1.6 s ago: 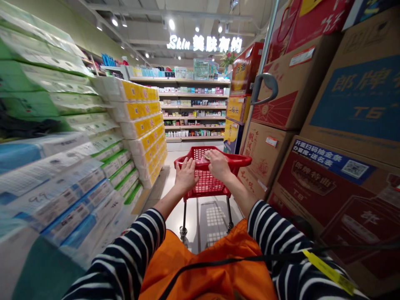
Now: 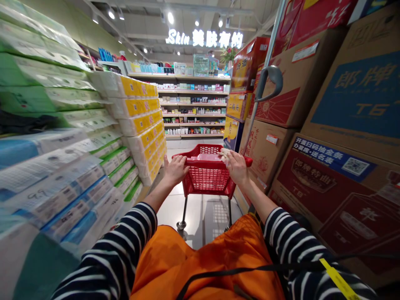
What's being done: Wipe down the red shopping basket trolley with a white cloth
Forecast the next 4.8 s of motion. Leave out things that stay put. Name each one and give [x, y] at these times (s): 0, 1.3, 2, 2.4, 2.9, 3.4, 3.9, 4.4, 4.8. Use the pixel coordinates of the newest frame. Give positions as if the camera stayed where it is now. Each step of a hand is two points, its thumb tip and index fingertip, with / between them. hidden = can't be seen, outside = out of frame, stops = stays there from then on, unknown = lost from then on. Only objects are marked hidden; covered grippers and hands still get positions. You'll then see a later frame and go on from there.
red shopping basket trolley: [209, 170] [206, 168] [200, 168] [198, 169] [199, 169] [201, 170] stops
white cloth: [224, 154] [214, 155] [205, 156] [208, 158] [215, 160] [229, 160] [232, 162] [225, 165] [214, 166]
left hand: [188, 165]/[187, 157] [196, 170]/[195, 160] [196, 171]/[196, 160] [204, 172]/[204, 160] [213, 175]/[210, 162] [219, 169]/[213, 164] [216, 179]/[213, 164] [212, 185]/[210, 168] [208, 162]/[211, 158]
right hand: [226, 161]/[226, 153] [219, 158]/[215, 151] [209, 160]/[203, 155] [214, 162]/[210, 156] [222, 165]/[216, 159] [233, 163]/[229, 156] [234, 164]/[231, 158] [226, 167]/[224, 161] [216, 171]/[214, 161]

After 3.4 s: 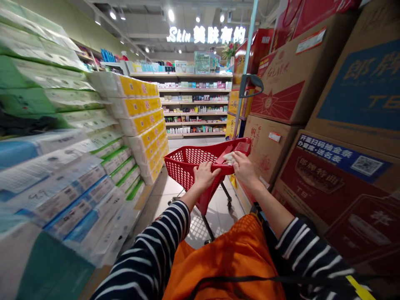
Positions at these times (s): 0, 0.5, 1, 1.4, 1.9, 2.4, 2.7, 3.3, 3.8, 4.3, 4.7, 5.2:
red shopping basket trolley: [200, 169] [200, 170] [198, 171] [200, 171] [204, 170] [204, 170] [202, 169] [200, 169] [201, 170] [205, 176] [205, 172] [207, 172]
white cloth: [229, 158] [232, 160] [226, 163] [214, 165] [223, 154] [222, 163] [225, 163] [232, 162] [210, 166] [191, 173] [200, 173] [202, 173]
left hand: [219, 168]/[213, 163] [216, 178]/[213, 163] [212, 184]/[210, 167] [208, 161]/[210, 157] [223, 160]/[224, 153] [222, 165]/[225, 161] [237, 165]/[239, 159] [230, 164]/[233, 159] [210, 168]/[210, 164] [189, 176]/[193, 169] [194, 175]/[199, 168] [193, 175]/[198, 168]
right hand: [233, 161]/[230, 154] [235, 162]/[232, 156] [226, 166]/[224, 159] [215, 170]/[213, 160] [248, 162]/[250, 152] [248, 167]/[248, 157] [245, 167]/[243, 157] [245, 168]/[242, 161] [238, 169]/[235, 161] [230, 175]/[227, 167] [222, 179]/[218, 171] [217, 180]/[214, 171]

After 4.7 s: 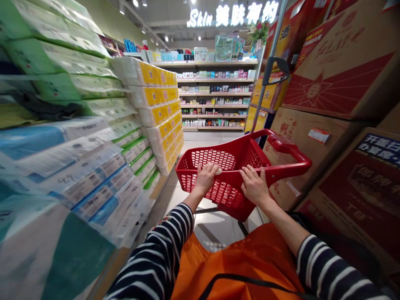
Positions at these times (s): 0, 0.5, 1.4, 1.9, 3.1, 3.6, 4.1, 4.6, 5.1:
white cloth: [218, 171] [219, 171] [209, 166] [211, 164] [215, 165] [253, 163] [274, 162] [281, 159] [267, 159]
left hand: [211, 173]/[217, 166] [210, 172]/[216, 165] [208, 167]/[210, 161] [211, 167]/[213, 161] [215, 166]/[217, 160] [255, 161]/[254, 152] [225, 173]/[222, 164] [221, 176]/[216, 164] [218, 177]/[215, 163]
right hand: [243, 181]/[239, 171] [237, 181]/[234, 171] [240, 178]/[236, 167] [252, 173]/[250, 163] [258, 174]/[255, 162] [252, 170]/[253, 154] [268, 167]/[271, 155] [277, 163]/[274, 156] [265, 166]/[262, 160]

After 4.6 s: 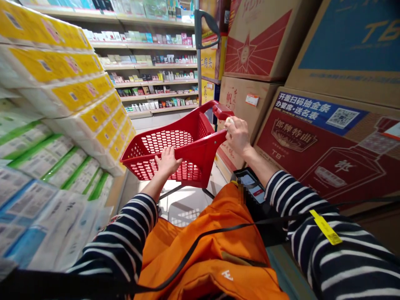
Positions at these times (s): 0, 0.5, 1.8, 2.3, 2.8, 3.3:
red shopping basket trolley: [177, 152] [177, 152] [184, 151] [184, 145] [180, 148] [181, 145]
white cloth: [228, 127] [217, 131] [211, 132] [182, 152] [193, 137] [170, 157]
left hand: [180, 157]/[172, 147] [177, 159]/[171, 147] [167, 171]/[163, 158] [178, 155]/[181, 152] [166, 161]/[165, 155] [154, 172]/[146, 160]
right hand: [225, 132]/[222, 126] [216, 137]/[213, 132] [211, 138]/[207, 132] [182, 157]/[180, 150] [196, 141]/[191, 136] [174, 158]/[168, 155]

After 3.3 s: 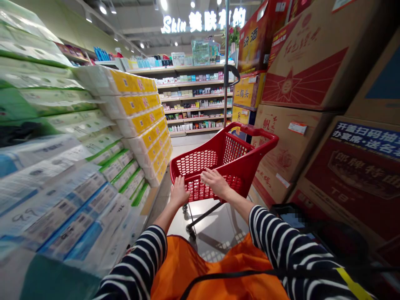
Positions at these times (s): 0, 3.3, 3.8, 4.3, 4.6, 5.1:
red shopping basket trolley: [215, 167] hidden [221, 167] [234, 175] [228, 174] [224, 178]
white cloth: [204, 178] hidden [211, 165] [224, 169] [223, 173] [186, 212]

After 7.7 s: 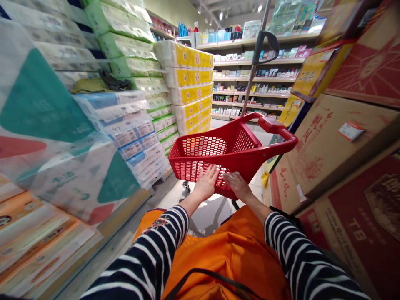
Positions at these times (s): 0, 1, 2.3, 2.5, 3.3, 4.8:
white cloth: [227, 178] [229, 163] [198, 176] [184, 164] [184, 166] [242, 148]
left hand: [212, 183]/[218, 169] [212, 188]/[217, 174] [185, 188]/[186, 174] [180, 186]/[179, 171] [176, 185]/[176, 169] [209, 183]/[211, 168]
right hand: [230, 182]/[223, 177] [230, 169]/[225, 163] [198, 181]/[194, 180] [188, 171]/[181, 166] [185, 173]/[180, 170] [247, 157]/[239, 150]

